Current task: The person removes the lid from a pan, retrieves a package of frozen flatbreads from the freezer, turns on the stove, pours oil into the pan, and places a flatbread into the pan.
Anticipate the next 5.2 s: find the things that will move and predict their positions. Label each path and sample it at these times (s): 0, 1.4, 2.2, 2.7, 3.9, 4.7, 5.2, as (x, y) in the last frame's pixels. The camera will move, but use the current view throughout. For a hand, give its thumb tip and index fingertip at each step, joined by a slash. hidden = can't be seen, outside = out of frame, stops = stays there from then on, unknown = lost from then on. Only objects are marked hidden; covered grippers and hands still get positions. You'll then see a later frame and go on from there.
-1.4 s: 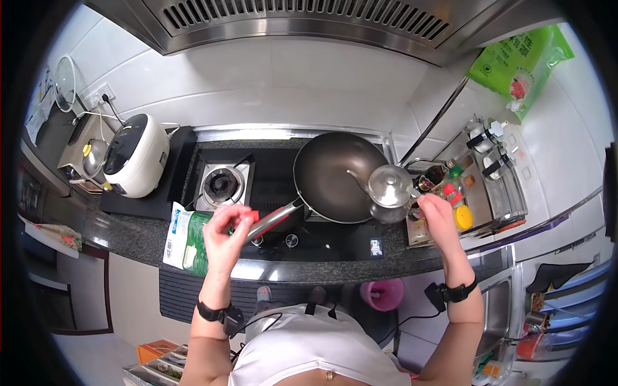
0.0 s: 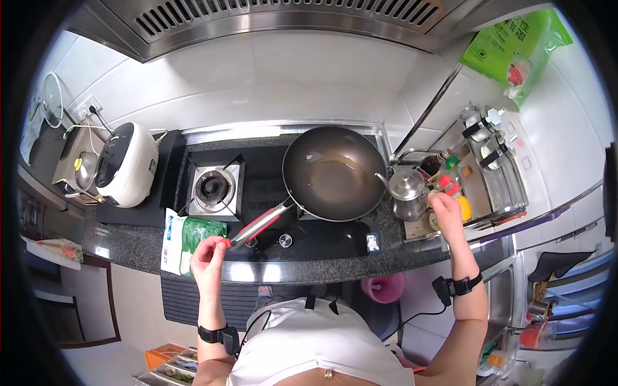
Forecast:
steel oil pot: (407, 192) (386, 190) (400, 209) (398, 230) (522, 180) (511, 180) (510, 181)
small red spout cap: (226, 243) (269, 208) (353, 177) (360, 203) (532, 154) (522, 157) (522, 158)
left hand: (222, 242)/(222, 238) (265, 206)/(265, 198) (348, 173)/(351, 165) (359, 204)/(361, 191) (183, 231)/(189, 230) (196, 225)/(202, 224) (257, 228)/(264, 223)
right hand: (430, 191)/(429, 204) (412, 195)/(410, 208) (433, 219)/(429, 231) (431, 237)/(428, 249) (534, 192)/(521, 188) (518, 190)/(507, 189) (457, 243)/(464, 238)

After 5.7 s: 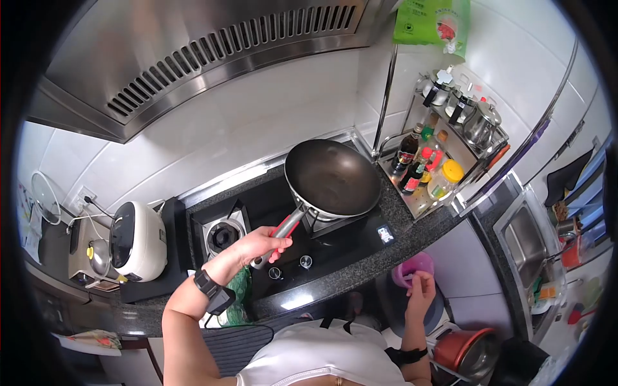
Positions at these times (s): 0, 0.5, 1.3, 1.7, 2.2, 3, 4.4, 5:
black wok with red and steel handle: (332, 179) (330, 183) (326, 185) (326, 191) (301, 180) (332, 213) (326, 172) (321, 185)
left hand: (292, 240)/(288, 240) (299, 271)/(296, 265) (287, 274)/(289, 268) (288, 294)/(287, 282) (280, 287)/(276, 273) (273, 290)/(278, 288) (308, 277)/(305, 269) (309, 270)/(306, 269)
right hand: (417, 273)/(417, 271) (411, 279)/(412, 278) (408, 277)/(409, 275) (402, 271)/(401, 268) (398, 271)/(398, 269) (402, 267)/(401, 265) (406, 264)/(406, 262) (402, 250)/(403, 247)

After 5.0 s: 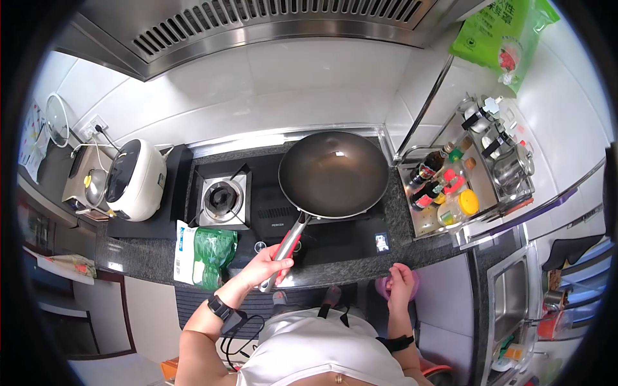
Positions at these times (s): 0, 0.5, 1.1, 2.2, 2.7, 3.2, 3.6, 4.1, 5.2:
left hand: (293, 259)/(292, 256) (300, 259)/(299, 252) (280, 243)/(272, 223) (204, 266)/(191, 256) (189, 258)/(186, 251) (196, 261)/(192, 254) (190, 259)/(187, 252) (202, 269)/(194, 263) (196, 263)/(194, 260)
right hand: (394, 266)/(395, 263) (401, 258)/(402, 255) (409, 262)/(410, 259) (266, 289)/(265, 285) (212, 271)/(212, 269) (208, 255)/(216, 255) (207, 259)/(213, 259) (202, 255)/(202, 258) (215, 258)/(221, 257)

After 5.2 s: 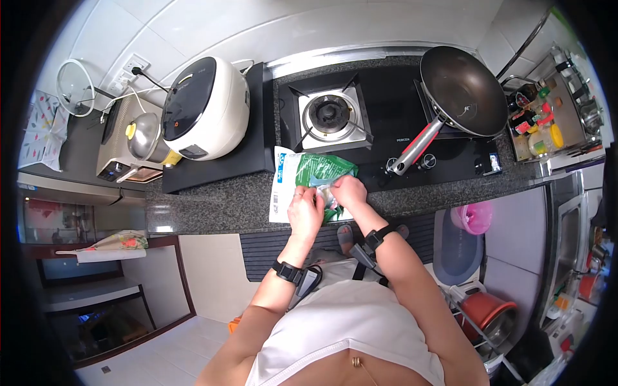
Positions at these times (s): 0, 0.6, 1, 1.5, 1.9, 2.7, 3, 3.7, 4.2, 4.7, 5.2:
green and white flatbread package: (312, 185) (315, 186) (317, 186) (317, 184) (315, 183) (312, 185) (310, 184) (309, 185) (306, 188) (300, 186) (239, 199)
round white flatbread: hidden hidden hidden hidden hidden hidden (329, 193) (328, 194) (328, 195) (359, 198) (324, 169)
translucent plastic film: hidden (339, 188) (338, 189) (339, 188) (337, 186) (330, 183) (329, 184) (329, 196) (328, 190) (362, 200) (323, 167)
left hand: (318, 194)/(314, 190) (338, 201)/(323, 190) (336, 201)/(323, 193) (332, 204)/(325, 182) (330, 202)/(323, 179) (321, 201)/(318, 176) (311, 196)/(309, 172) (324, 204)/(311, 177) (315, 225)/(295, 184) (313, 216)/(297, 186) (324, 229)/(313, 183)
right hand: (332, 186)/(338, 184) (350, 189)/(350, 189) (347, 190)/(350, 191) (338, 196)/(344, 181) (334, 194)/(342, 179) (327, 195)/(335, 182) (336, 191)/(350, 179) (325, 188)/(327, 192) (323, 184)/(323, 185) (390, 200)/(385, 199) (346, 180)/(346, 168)

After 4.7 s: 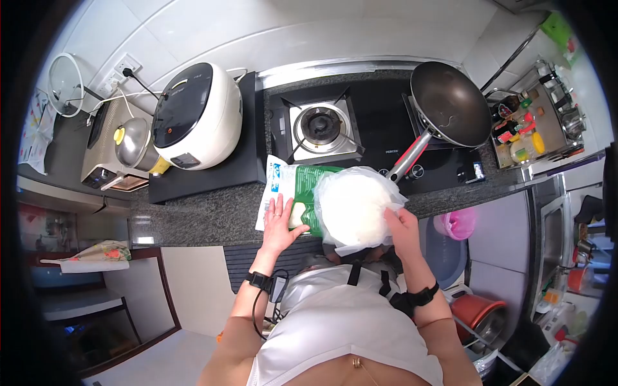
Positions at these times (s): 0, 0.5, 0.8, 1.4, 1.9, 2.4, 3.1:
green and white flatbread package: (297, 197) (256, 210) stops
round white flatbread: (355, 207) (326, 180) (324, 178) (325, 193) (363, 210) (417, 219) (460, 120)
translucent plastic film: (358, 209) (324, 178) (324, 174) (316, 184) (359, 201) (378, 187) (323, 210)
left hand: (307, 227)/(290, 197) (327, 239)/(317, 194) (288, 204)/(284, 190) (298, 190)/(306, 180) (323, 188)/(346, 186) (347, 190)/(363, 183) (290, 222)/(303, 208)
right hand: (385, 209)/(380, 209) (345, 191)/(344, 179) (346, 188)/(343, 176) (362, 193)/(378, 183) (394, 208)/(398, 209) (450, 201)/(450, 205) (476, 120)/(476, 125)

